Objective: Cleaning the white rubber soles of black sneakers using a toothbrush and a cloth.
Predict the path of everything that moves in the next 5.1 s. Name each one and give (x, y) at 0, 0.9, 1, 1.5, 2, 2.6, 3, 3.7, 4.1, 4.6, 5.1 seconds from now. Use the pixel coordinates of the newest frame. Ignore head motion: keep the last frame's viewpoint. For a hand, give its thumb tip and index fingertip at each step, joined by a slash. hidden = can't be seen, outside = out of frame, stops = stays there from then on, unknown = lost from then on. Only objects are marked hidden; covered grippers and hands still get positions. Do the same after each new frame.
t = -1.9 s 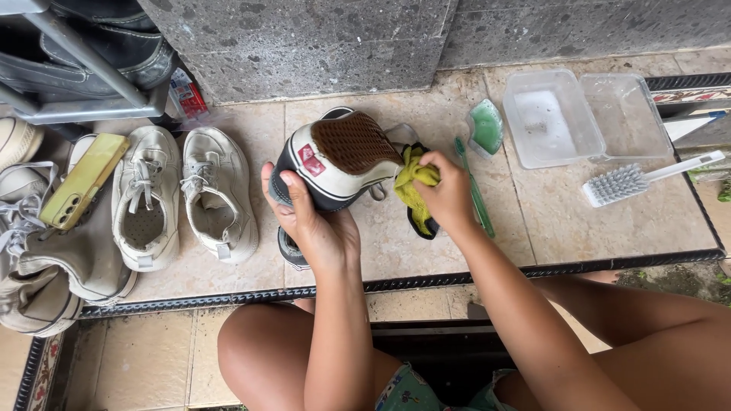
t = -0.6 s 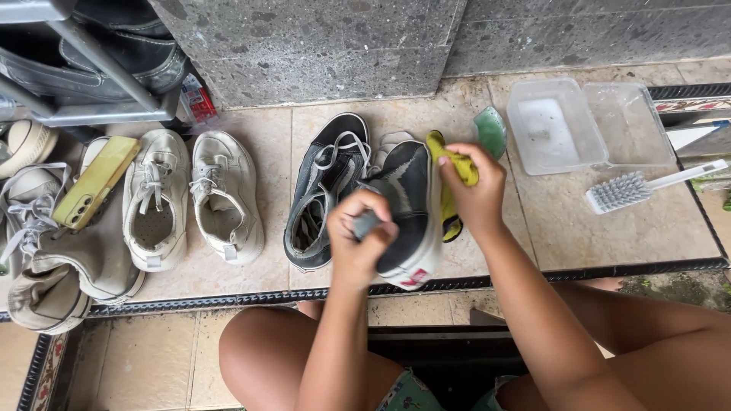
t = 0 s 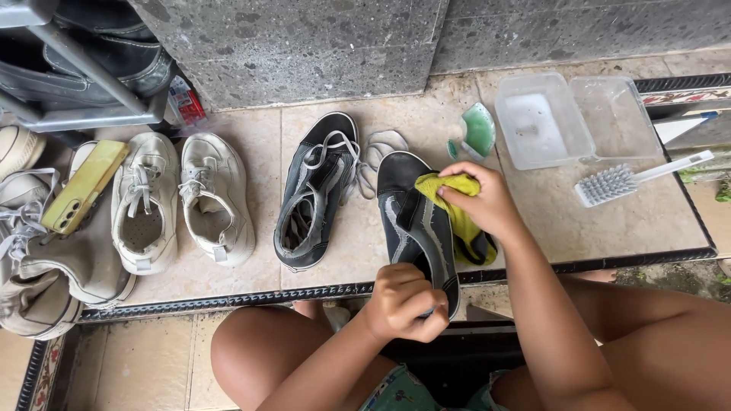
black sneaker with white sole: (416, 228) (402, 246) (403, 246) (405, 243) (411, 234) (412, 236) (414, 238) (411, 239) (410, 234) (404, 234) (416, 230)
yellow cloth: (457, 208) (409, 171) (411, 169) (387, 136) (405, 128) (398, 134) (390, 152) (395, 152) (388, 102) (378, 113) (378, 113)
left hand: (435, 296)/(433, 306) (407, 223)/(391, 207) (405, 218)/(384, 200) (401, 215)/(389, 199) (405, 228)/(389, 203) (405, 229)/(389, 203) (405, 229)/(388, 202) (404, 228)/(388, 200) (403, 228)/(389, 200) (362, 202)/(359, 193) (334, 217)/(314, 194)
right hand: (441, 190)/(439, 177) (425, 189)/(452, 140) (421, 213)/(442, 148) (404, 171)/(414, 142) (421, 134)/(431, 117) (412, 141)/(421, 128) (405, 168)/(412, 146) (419, 165)/(421, 144) (415, 112)/(422, 101) (399, 252)/(425, 210) (443, 235)/(440, 216)

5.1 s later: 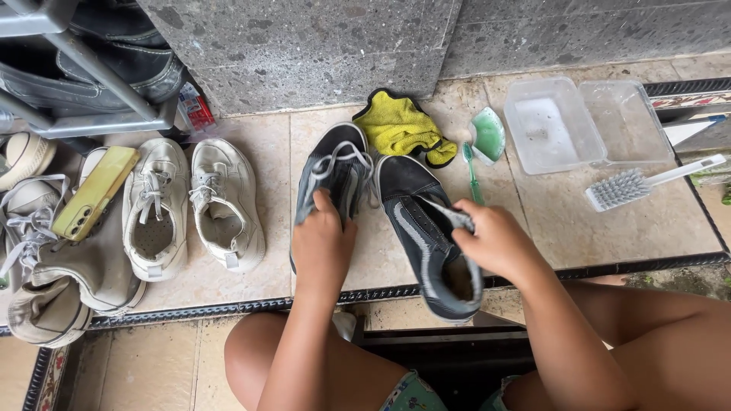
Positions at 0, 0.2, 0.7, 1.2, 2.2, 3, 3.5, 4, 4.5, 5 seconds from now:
black sneaker with white sole: (427, 236) (436, 233) (463, 230) (455, 229) (429, 218) (421, 220) stops
black sneaker with white sole: (331, 194) (335, 208) (334, 218) stops
grey-white shoelace: (348, 166) (348, 166) (343, 172) (371, 87) (283, 141) (415, 144) (480, 121) (418, 179) (423, 162) (463, 108)
left hand: (345, 223)/(325, 201) (358, 234)/(337, 209) (372, 182)/(379, 179) (347, 49)/(348, 49) (280, 173)/(275, 129) (410, 151)/(429, 133) (456, 225)/(454, 178) (425, 134)/(438, 147) (372, 147)/(384, 169) (358, 149)/(351, 168)
right hand: (455, 241)/(452, 222) (483, 226)/(466, 212) (506, 217)/(489, 201) (489, 216)/(483, 190) (457, 224)/(448, 201) (421, 210)/(480, 102) (467, 121)/(467, 101) (436, 158)/(445, 111) (500, 104)/(465, 127) (715, 34)/(710, 4)

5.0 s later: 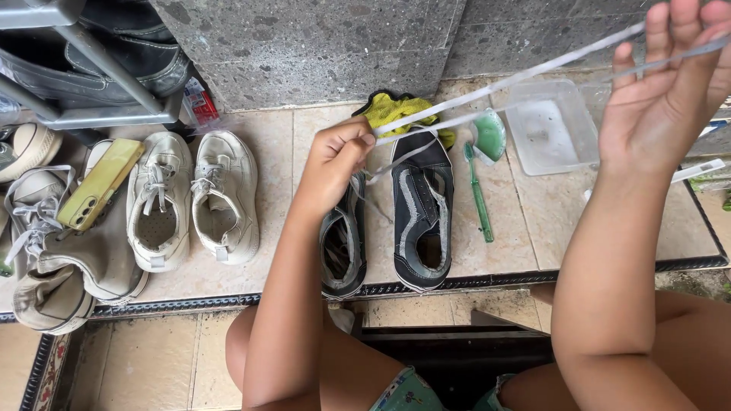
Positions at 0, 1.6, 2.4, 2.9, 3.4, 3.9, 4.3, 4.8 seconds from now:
grey-white shoelace: (468, 103) (483, 121) (485, 116) (426, 89) (418, 121) (457, 109) (473, 115) (394, 141)
left hand: (364, 143)/(356, 162) (346, 128)/(340, 155) (338, 122)/(340, 139) (299, 84)/(307, 136) (407, 81)/(420, 134) (489, 169)/(437, 171) (393, 96)/(395, 95) (377, 69)/(383, 62)
right hand: (719, 36)/(715, 7) (713, 111)/(720, 85) unknown

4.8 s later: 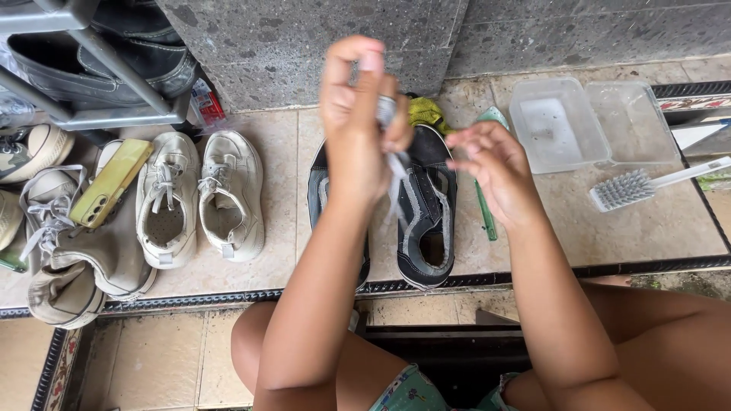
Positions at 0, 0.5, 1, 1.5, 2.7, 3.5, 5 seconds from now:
black sneaker with white sole: (326, 205) (326, 205) (326, 205) (326, 205) (326, 205) (326, 205) (351, 198)
grey-white shoelace: (391, 131) (441, 147) (482, 158) (448, 186) (426, 240) stops
left hand: (375, 61)/(380, 54) (379, 103)/(384, 98) (433, 167)/(371, 120) (420, 231)/(415, 199) (400, 215)/(396, 211) (405, 214)/(400, 203) (334, 217)/(320, 187)
right hand: (468, 147)/(465, 141) (498, 145)/(468, 121) (533, 114)/(500, 151) (474, 152)/(462, 171) (419, 214)/(419, 208) (429, 208)/(430, 214) (368, 207)/(365, 215)

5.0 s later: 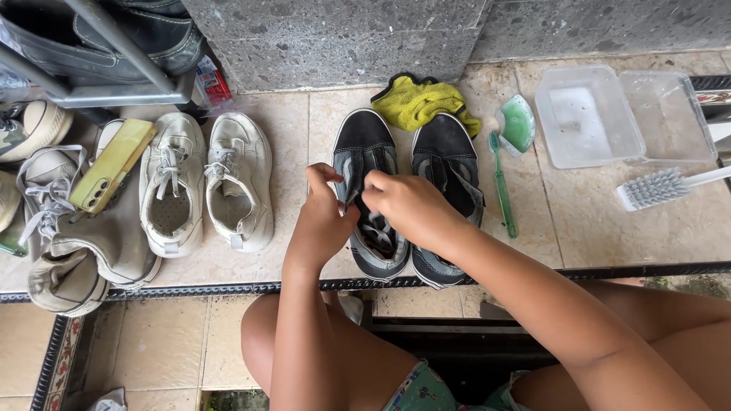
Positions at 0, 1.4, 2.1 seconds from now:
black sneaker with white sole: (370, 194) (362, 181) (363, 181)
left hand: (349, 212)/(335, 180) (425, 222)/(428, 193) (436, 190)/(433, 186)
right hand: (384, 202)/(380, 211) (474, 210)/(482, 182) (456, 217)/(446, 197)

